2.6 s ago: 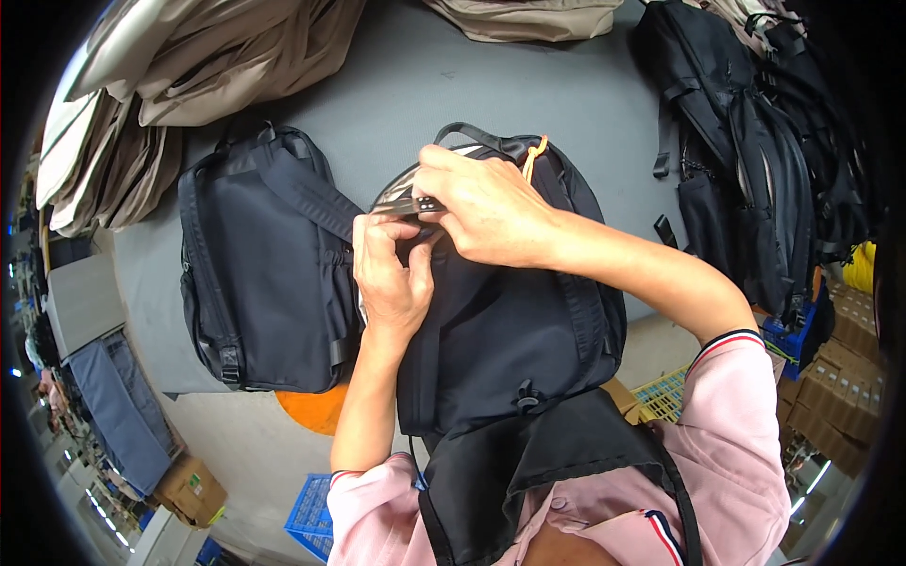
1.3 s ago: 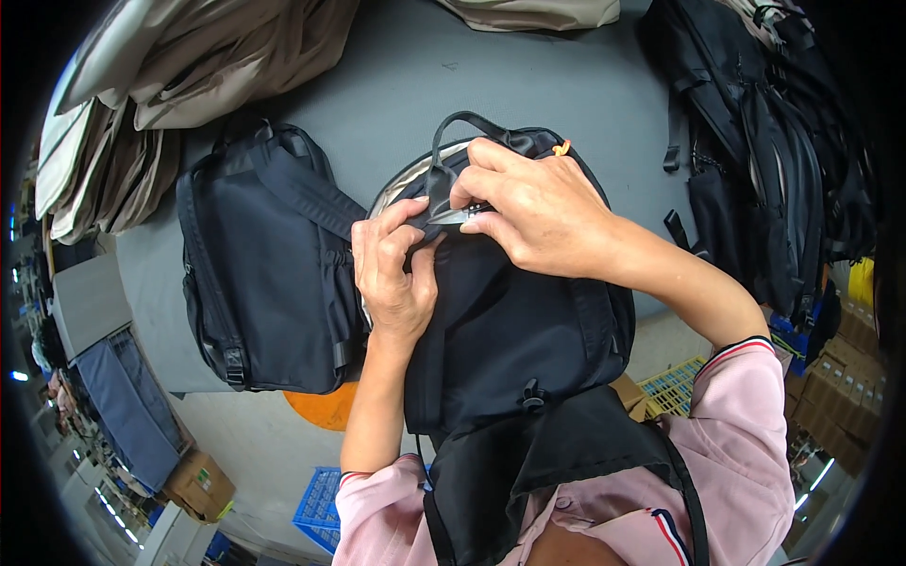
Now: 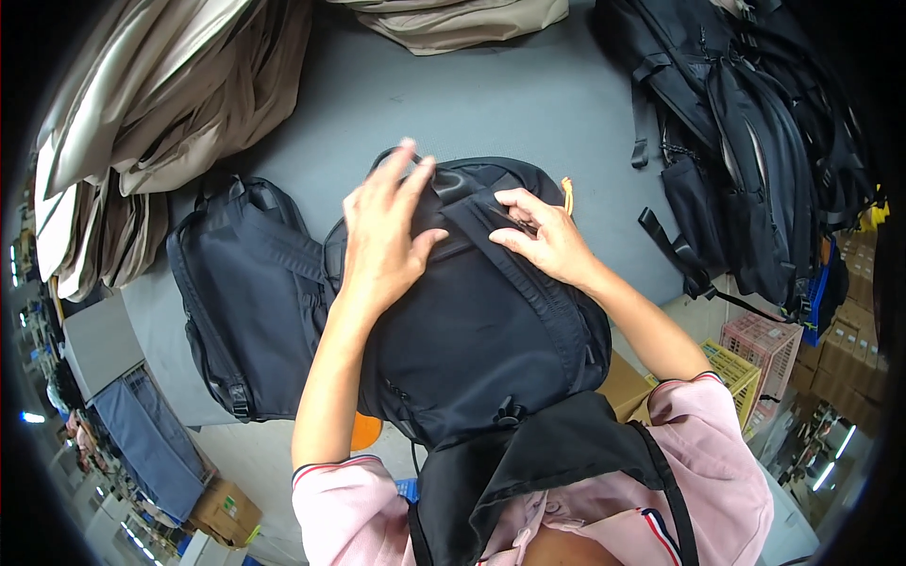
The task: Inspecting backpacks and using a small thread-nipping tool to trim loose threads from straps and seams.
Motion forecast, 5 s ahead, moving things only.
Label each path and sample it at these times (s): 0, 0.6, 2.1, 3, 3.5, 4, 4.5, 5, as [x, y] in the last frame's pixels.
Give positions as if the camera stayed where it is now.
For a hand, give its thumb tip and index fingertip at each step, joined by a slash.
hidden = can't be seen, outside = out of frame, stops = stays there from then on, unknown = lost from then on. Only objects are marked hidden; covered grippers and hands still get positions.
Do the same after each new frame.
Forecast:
black backpack: [474, 304] [472, 309] [450, 297] [460, 338] [448, 367] [441, 371] [442, 368] [432, 363]
thread snips with orange cord: [515, 218] [650, 263] [468, 211] [405, 239] [438, 346] [491, 386] [464, 378] [449, 372]
left hand: [437, 241]/[429, 167] [321, 391]/[314, 337] [300, 167]/[318, 164] [316, 257]/[357, 244] [448, 397]/[421, 346] [457, 396]/[430, 355] [459, 402]/[428, 375] [447, 405]/[421, 371]
right hand: [496, 241]/[500, 207] [597, 307]/[593, 265] [463, 207]/[437, 183] [384, 272]/[391, 254] [437, 349]/[419, 341] [484, 396]/[491, 369] [470, 380]/[469, 369] [465, 377]/[457, 368]

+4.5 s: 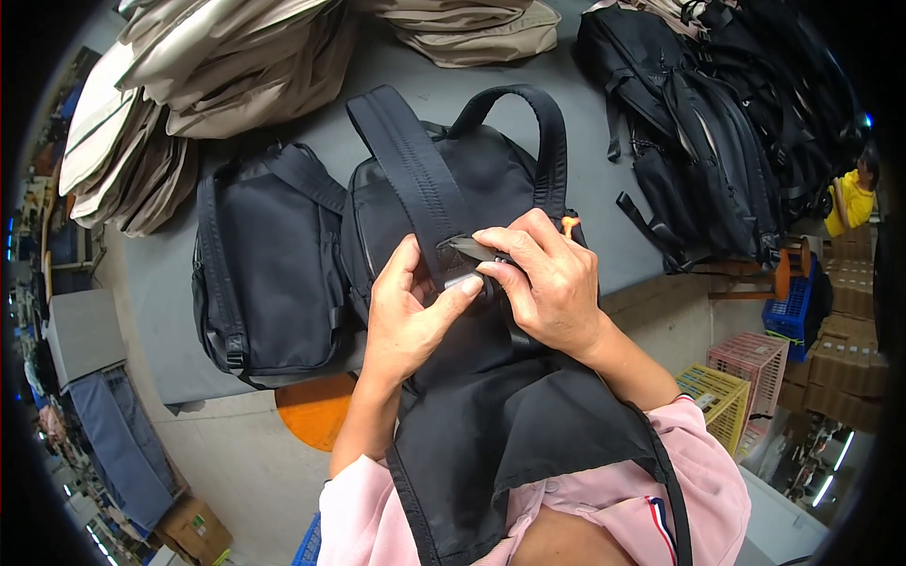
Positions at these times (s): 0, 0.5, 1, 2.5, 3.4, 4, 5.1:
thread snips with orange cord: [484, 253] [470, 254] [465, 267] [534, 222] [494, 273] [459, 248] [453, 199]
left hand: [478, 279]/[450, 259] [466, 285]/[444, 259] [456, 299]/[431, 288] [463, 300]/[456, 283] [473, 307]/[460, 279] [430, 145]/[401, 133] [434, 312]/[413, 297]
right hand: [487, 262]/[490, 236] [482, 265]/[478, 242] [479, 276]/[475, 253] [484, 231]/[473, 223] [498, 281]/[500, 260] [443, 258]/[431, 240] [430, 216]/[439, 209]

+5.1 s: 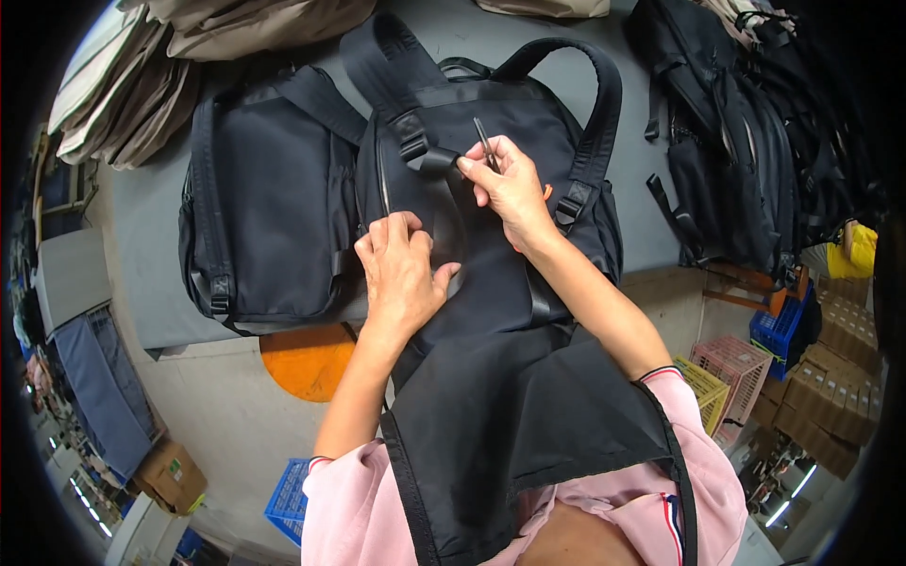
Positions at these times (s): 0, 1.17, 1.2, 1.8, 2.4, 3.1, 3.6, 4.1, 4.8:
black backpack: [488, 219] [485, 208] [484, 208] [485, 201] [486, 200] [486, 209] [482, 221] [551, 181] [565, 173]
thread snips with orange cord: [487, 147] [479, 251] [478, 251] [506, 247] [488, 190] [523, 215] [489, 348] [660, 264] [614, 303]
left hand: [448, 267]/[427, 249] [460, 279]/[455, 245] [461, 278]/[456, 245] [465, 281]/[457, 249] [455, 232]/[447, 213] [376, 203]/[351, 164] [401, 327]/[413, 306] [560, 262]/[561, 250] [584, 242]/[567, 242]
right hand: [459, 161]/[469, 156] [485, 262]/[482, 234] [483, 262]/[481, 235] [497, 265]/[482, 230] [470, 198]/[476, 221] [509, 232]/[518, 209] [501, 346]/[482, 333] [628, 269]/[638, 247] [586, 290]/[611, 269]

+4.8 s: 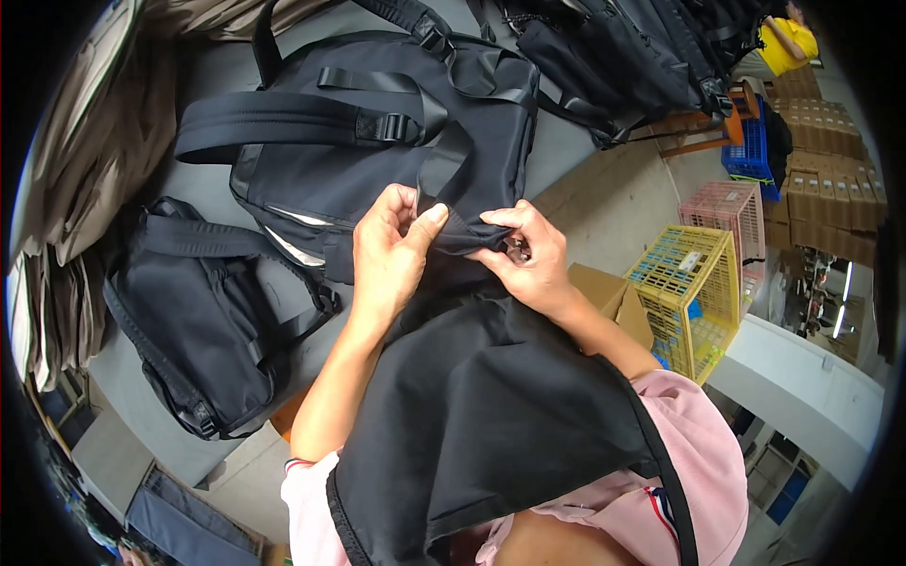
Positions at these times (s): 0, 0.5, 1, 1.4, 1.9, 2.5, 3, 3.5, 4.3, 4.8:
black backpack: [389, 149] [377, 148] [373, 145] [374, 146] [376, 149] [375, 145] [376, 143] [376, 139] [380, 138] [366, 141]
thread snips with orange cord: [515, 248] [490, 221] [481, 218] [491, 216] [474, 225] [479, 220] [472, 225] [492, 198] [485, 220] [551, 166]
left hand: [440, 207]/[423, 219] [429, 205]/[409, 211] [430, 209]/[407, 212] [427, 208]/[407, 211] [429, 213]/[406, 216] [428, 206]/[404, 212] [425, 206]/[400, 213] [418, 201]/[395, 206] [420, 201]/[396, 206] [368, 262]/[349, 237]
right hand: [480, 249]/[488, 216] [515, 232]/[495, 201] [513, 223]/[495, 211] [511, 225]/[490, 201] [503, 217]/[493, 207] [502, 222]/[487, 206] [472, 236]/[459, 206] [499, 218]/[492, 195] [502, 225]/[499, 204] [522, 167]/[533, 149]

